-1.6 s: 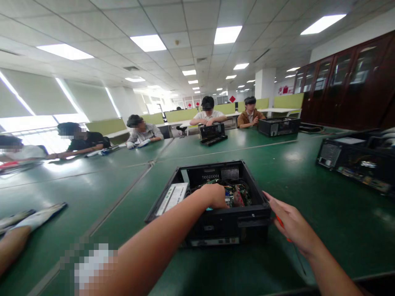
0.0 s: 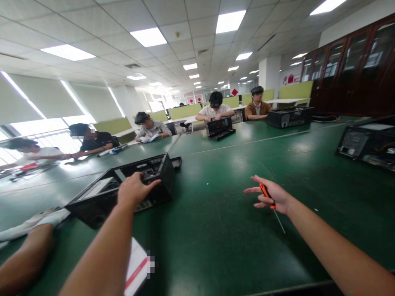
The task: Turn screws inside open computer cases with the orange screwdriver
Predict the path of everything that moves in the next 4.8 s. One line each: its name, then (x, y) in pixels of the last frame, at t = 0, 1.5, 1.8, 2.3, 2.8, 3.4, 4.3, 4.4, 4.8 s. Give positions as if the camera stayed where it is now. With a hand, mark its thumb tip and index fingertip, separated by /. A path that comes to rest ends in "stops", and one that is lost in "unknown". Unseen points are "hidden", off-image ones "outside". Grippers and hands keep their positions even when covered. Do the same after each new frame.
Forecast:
orange and black screwdriver: (270, 201) (234, 194) (237, 194) (242, 199) (242, 199) (242, 198) (239, 204) (240, 204) (239, 196)
open black computer case with white-labelled power supply: (122, 192) (108, 195) stops
left hand: (159, 180)/(142, 176) (235, 197)/(236, 200) (238, 200)/(239, 198) (241, 205)/(241, 203) (241, 205)/(242, 202) (240, 205)/(242, 201) (240, 204)/(239, 205) (242, 205)/(240, 203) (236, 197)/(230, 186)
right hand: (255, 177)/(250, 180) (235, 202)/(231, 203) (236, 210)/(234, 204) (241, 208)/(238, 206) (242, 207)/(239, 207) (242, 206)/(239, 206) (242, 193)/(245, 198) (242, 194)/(246, 196) (242, 203)/(237, 199)

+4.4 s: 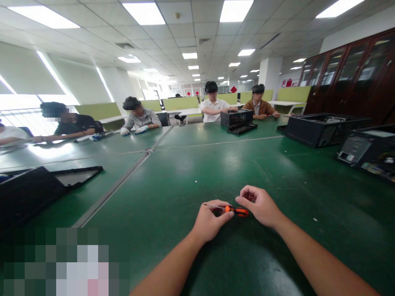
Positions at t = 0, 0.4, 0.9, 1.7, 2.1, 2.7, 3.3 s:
orange and black screwdriver: (231, 210) (230, 201) (234, 206) (235, 208) (236, 214) (314, 295) (356, 267)
open black computer case with red graphics card: (369, 150) (369, 150) (369, 150) (369, 150) (369, 150) (340, 179) (329, 188)
left hand: (234, 212)/(232, 210) (227, 203)/(221, 188) (223, 210)/(226, 212) (222, 210)/(224, 211) (225, 222)/(225, 221) (292, 170)/(285, 172) (296, 189)/(282, 195)
right hand: (235, 199)/(239, 201) (233, 209)/(229, 205) (237, 206)/(233, 204) (238, 213)/(232, 208) (244, 214)/(239, 218) (299, 267)/(301, 254) (310, 248)/(365, 215)

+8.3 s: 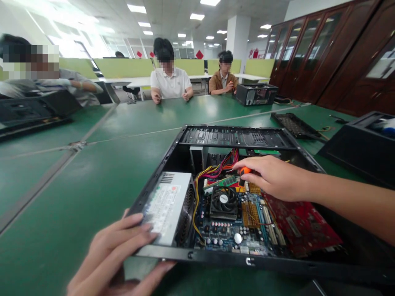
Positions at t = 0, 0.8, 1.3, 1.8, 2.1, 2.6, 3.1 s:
orange and black screwdriver: (244, 172) (256, 175) (246, 195) (248, 207) (207, 199) (207, 197) (208, 171)
left hand: (160, 250)/(156, 242) (160, 253)/(155, 241) (163, 253)/(156, 241) (164, 257)/(155, 243) (165, 258)/(154, 243) stops
right hand: (243, 176)/(233, 171) (258, 179)/(250, 173) (251, 197)/(240, 192) (257, 210)/(243, 206) (215, 199)/(203, 198) (205, 206)/(203, 200) (211, 174)/(203, 173)

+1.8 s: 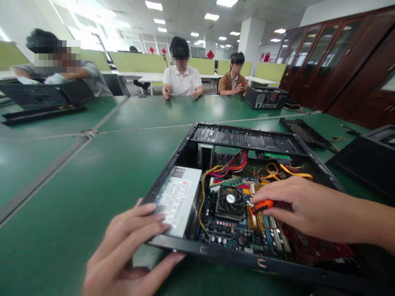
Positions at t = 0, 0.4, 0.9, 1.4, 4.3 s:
orange and black screwdriver: (258, 206) (220, 194) (217, 192) (222, 167) hidden
open black computer case with red graphics card: (250, 201) (250, 201) (250, 201) (250, 201) outside
left hand: (173, 246)/(167, 231) (174, 247)/(166, 231) (176, 248)/(167, 233) (175, 249)/(166, 234) (35, 218)/(8, 231)
right hand: (268, 210)/(253, 205) (229, 195)/(216, 192) (215, 201)/(212, 195) (224, 170)/(216, 169) (48, 201)/(96, 170)

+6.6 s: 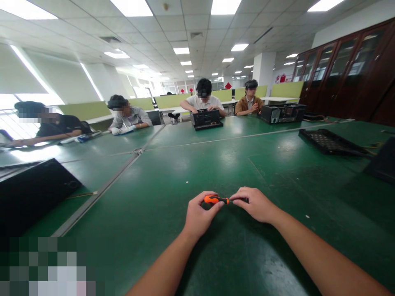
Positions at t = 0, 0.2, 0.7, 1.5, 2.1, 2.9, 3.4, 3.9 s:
orange and black screwdriver: (222, 200) (223, 201) (223, 199) (223, 205) (229, 206) outside outside outside
open black computer case with black and yellow power supply label: (383, 160) (383, 160) (383, 160) (383, 160) (383, 160) outside (367, 183) (255, 209)
left hand: (222, 202)/(218, 197) (222, 203)/(216, 190) (220, 202)/(215, 189) (221, 205)/(217, 190) (225, 210)/(224, 194) (330, 193)/(335, 174) (355, 171)/(321, 168) (200, 172)/(200, 175)
right hand: (233, 201)/(229, 201) (234, 204)/(230, 206) (235, 200)/(232, 202) (235, 209)/(234, 210) (238, 221)/(222, 189) outside unknown

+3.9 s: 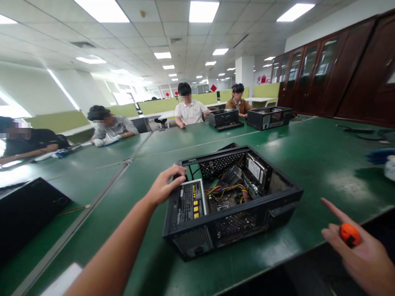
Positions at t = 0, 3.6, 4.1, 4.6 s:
orange and black screwdriver: (349, 236) hidden (240, 159) (223, 170)
left hand: (187, 175)/(187, 178) (218, 222)/(232, 194) (216, 221)/(229, 192) unknown

